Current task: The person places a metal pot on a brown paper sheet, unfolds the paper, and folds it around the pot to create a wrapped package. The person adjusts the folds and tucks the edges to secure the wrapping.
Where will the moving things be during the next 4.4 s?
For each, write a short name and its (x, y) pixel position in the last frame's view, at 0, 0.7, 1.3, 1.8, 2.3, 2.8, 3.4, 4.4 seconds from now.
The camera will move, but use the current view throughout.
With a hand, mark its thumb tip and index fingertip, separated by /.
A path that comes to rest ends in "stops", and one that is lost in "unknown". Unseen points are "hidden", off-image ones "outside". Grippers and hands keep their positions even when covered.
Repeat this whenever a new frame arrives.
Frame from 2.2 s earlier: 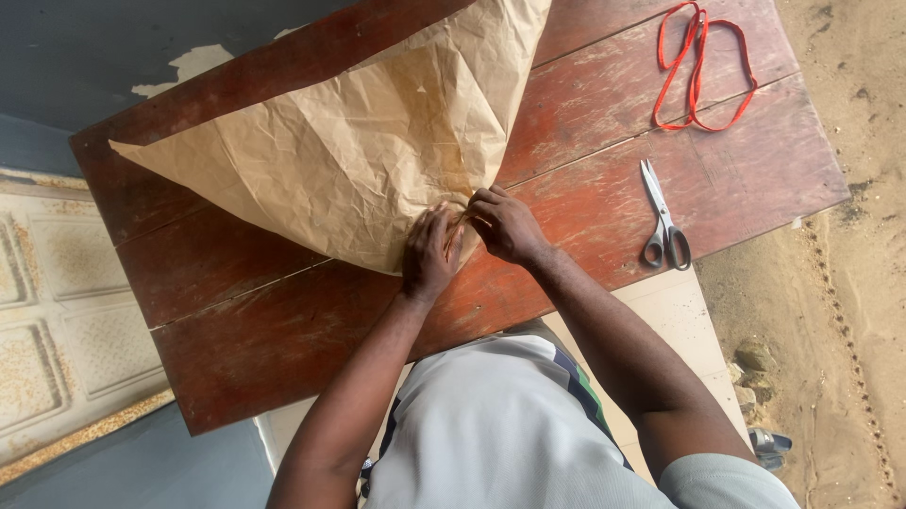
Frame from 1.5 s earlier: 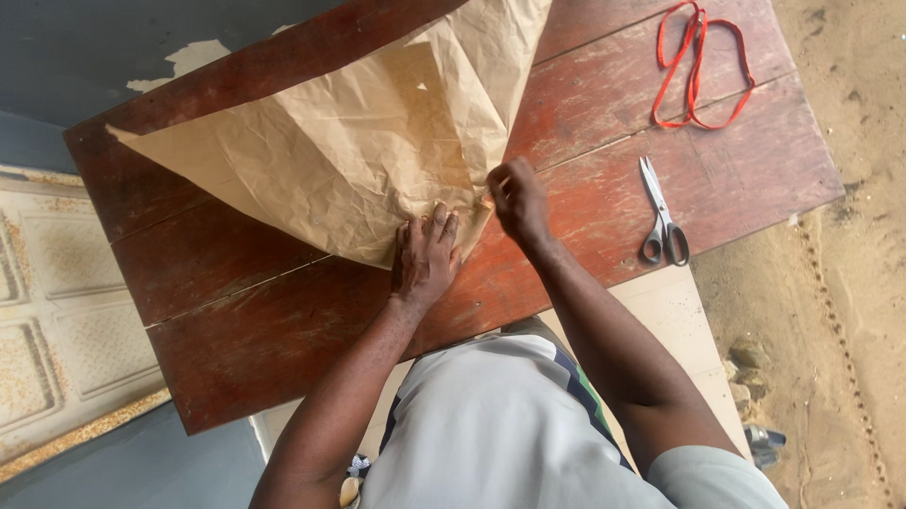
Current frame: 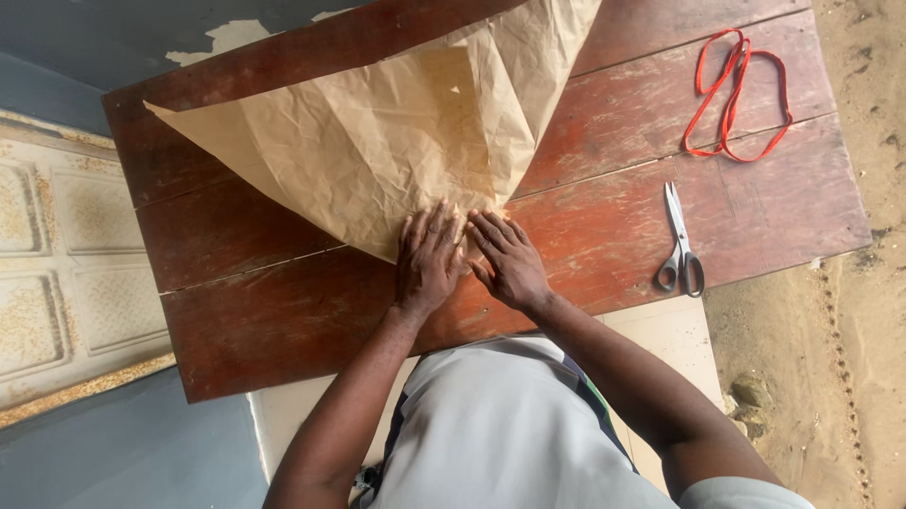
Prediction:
brown paper sheet: (403, 134) (397, 144) (397, 141) (394, 142) (392, 145) (386, 149) (394, 145) (393, 146)
left hand: (459, 251)/(453, 215) (448, 173)/(437, 134) (450, 218)/(428, 170) (441, 143)/(413, 101) (464, 273)/(455, 218) (465, 260)/(455, 221) (463, 258)/(457, 223) (468, 259)/(466, 221)
right hand: (470, 263)/(471, 222) (469, 266)/(472, 220) (466, 265)/(469, 220) (467, 264)/(471, 219) (475, 257)/(471, 218) (491, 220)/(483, 204) (491, 214)/(494, 213) (489, 212)/(497, 213)

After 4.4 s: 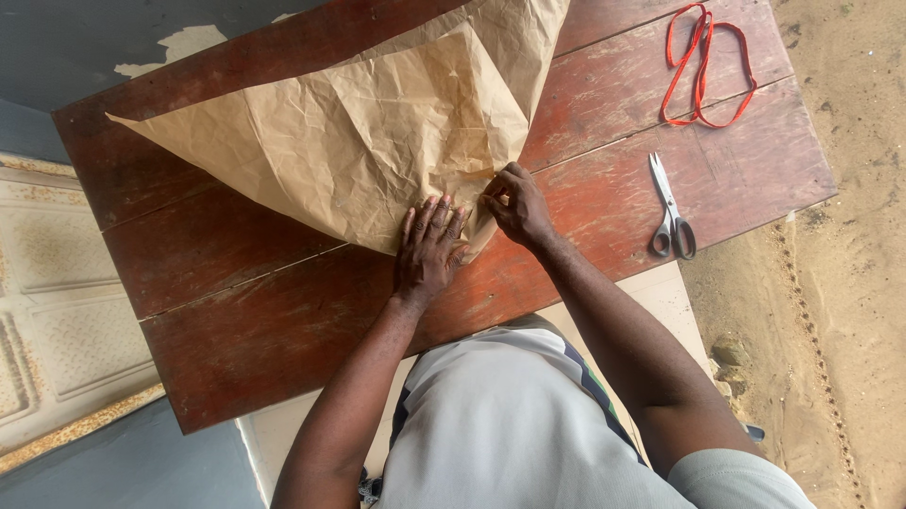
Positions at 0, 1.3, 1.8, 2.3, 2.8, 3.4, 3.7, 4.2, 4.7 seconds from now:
brown paper sheet: (382, 134) (385, 135) (391, 136) (410, 146) (418, 153) (438, 158) (418, 152) (453, 146) (463, 129)
left hand: (467, 245)/(462, 207) (490, 273)/(482, 232) (490, 256)/(486, 213) (492, 247)/(499, 214) (499, 259)/(503, 225) (507, 240)/(499, 235) (513, 232)/(503, 231) (508, 231)/(497, 227) (491, 236)/(488, 224)
right hand: (485, 197)/(492, 197) (484, 196)/(492, 197) (526, 169)/(532, 179) (492, 268)/(493, 228) (490, 230)/(488, 202) (507, 281)/(499, 286) (483, 241)/(492, 229) (565, 229)/(563, 209) (782, 261)/(768, 259)

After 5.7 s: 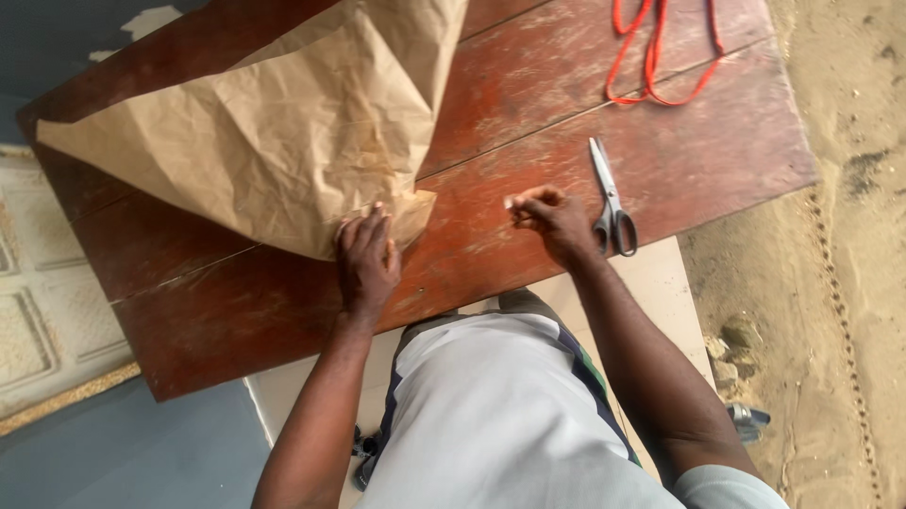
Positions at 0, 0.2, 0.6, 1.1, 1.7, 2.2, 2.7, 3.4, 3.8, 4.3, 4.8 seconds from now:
brown paper sheet: (304, 134) (296, 141) (276, 145) (276, 140) (273, 151) (275, 150) (274, 149) (273, 147) (281, 147) (293, 148) (293, 147)
small piece of clear tape: (510, 205) (414, 205) hidden hidden hidden hidden hidden hidden hidden hidden hidden
left hand: (389, 243)/(385, 215) (387, 245)/(381, 214) (383, 249)/(373, 213) (385, 249)/(374, 215) (387, 251)/(373, 218) (391, 248)/(375, 213) (390, 246)/(376, 216) (388, 244)/(374, 214) (393, 244)/(378, 197) stops
right hand: (521, 197)/(521, 201) (415, 207)/(422, 213) (380, 187)/(386, 185) (381, 189)/(395, 175) (402, 232)/(366, 199) (410, 229)/(381, 194) (407, 224)/(385, 183) (428, 222)/(426, 186) (438, 229)/(443, 189) (420, 221)/(426, 208) (419, 209)/(414, 204)

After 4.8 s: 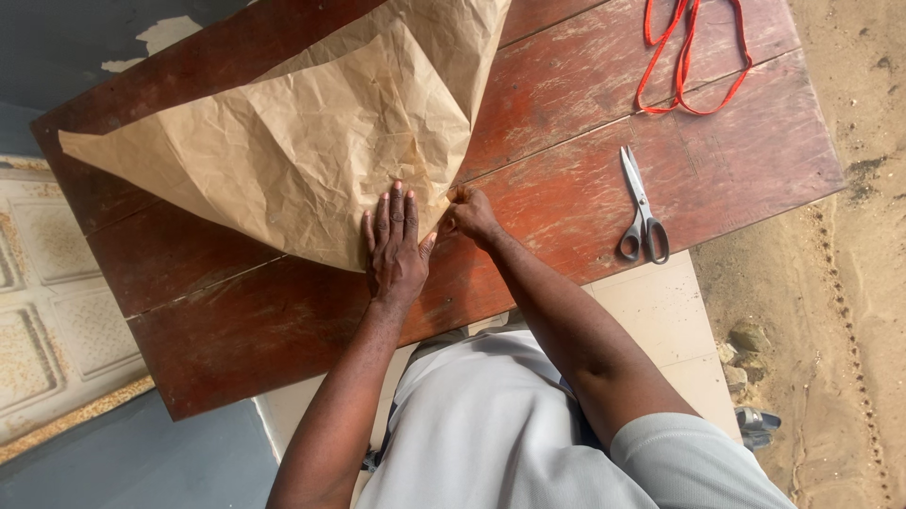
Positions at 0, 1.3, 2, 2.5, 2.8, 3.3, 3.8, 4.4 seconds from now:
brown paper sheet: (328, 148) (328, 156) (336, 135) (326, 135) (321, 137) (328, 133) (345, 141) (350, 132)
left hand: (435, 234)/(408, 191) (456, 243)/(460, 219) (441, 205)/(446, 173) (441, 180)/(420, 128) (437, 179)/(415, 130) (442, 192)/(430, 133) (443, 213)/(422, 154) (439, 202)/(415, 149)
right hand: (448, 210)/(442, 205) (448, 194)/(445, 197) (446, 211)/(440, 187) (439, 224)/(435, 178) (432, 222)/(432, 183) (433, 233)/(436, 194) (443, 234)/(437, 191) (435, 241)/(442, 193)

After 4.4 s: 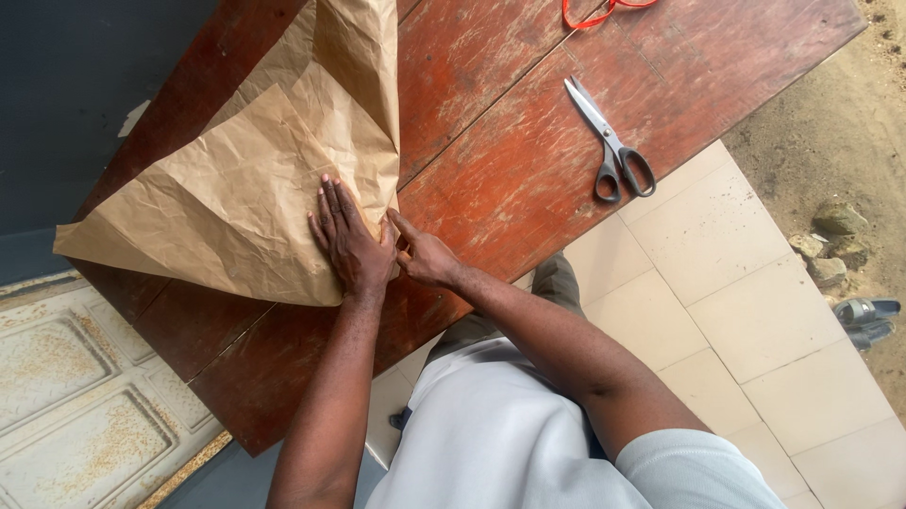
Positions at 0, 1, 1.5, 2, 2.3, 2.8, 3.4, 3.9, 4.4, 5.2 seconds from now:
brown paper sheet: (269, 184) (257, 185) (253, 185) (253, 179) (257, 179) (269, 173) (292, 157) (304, 148) (303, 146) (295, 163)
small piece of clear tape: hidden hidden hidden hidden hidden hidden hidden (823, 73) (826, 65) (439, 211)
left hand: (384, 216)/(332, 178) (381, 218)/(329, 177) (385, 220)/(329, 177) (384, 211)/(330, 170) (381, 211)/(330, 170) (385, 216)/(340, 170) (383, 219)/(341, 172) (385, 219)/(346, 174) (384, 220)/(347, 175) (396, 204)/(352, 161)
right hand: (398, 252)/(390, 203) (370, 166)/(381, 175) (368, 147)/(372, 156) (411, 213)/(394, 210) (407, 217)/(387, 175) (438, 206)/(426, 188) (808, 130)/(808, 123) (839, 68)/(819, 80) (836, 60)/(840, 60) (444, 204)/(441, 208)

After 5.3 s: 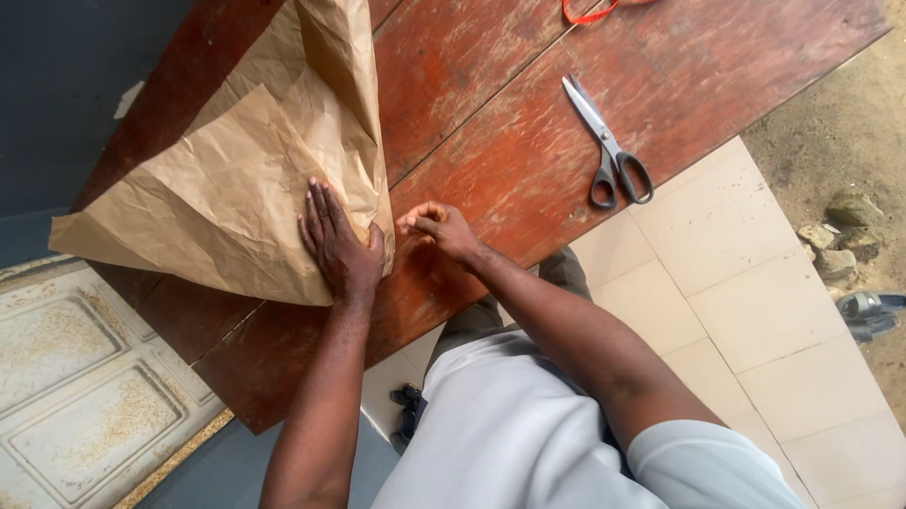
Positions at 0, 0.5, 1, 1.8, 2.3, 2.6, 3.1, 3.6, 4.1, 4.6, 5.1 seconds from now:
small piece of clear tape: (403, 225) (393, 208) (392, 208) (386, 205) (387, 205) hidden hidden hidden hidden hidden hidden
right hand: (411, 215)/(407, 218) (399, 202)/(393, 206) (398, 201)/(393, 204) (389, 202)/(387, 202) (389, 203)/(396, 200) (390, 216)/(387, 204) (399, 238)/(393, 198) (403, 243)/(391, 202) (403, 238)/(395, 200) (396, 245)/(381, 208) (405, 243)/(390, 212)

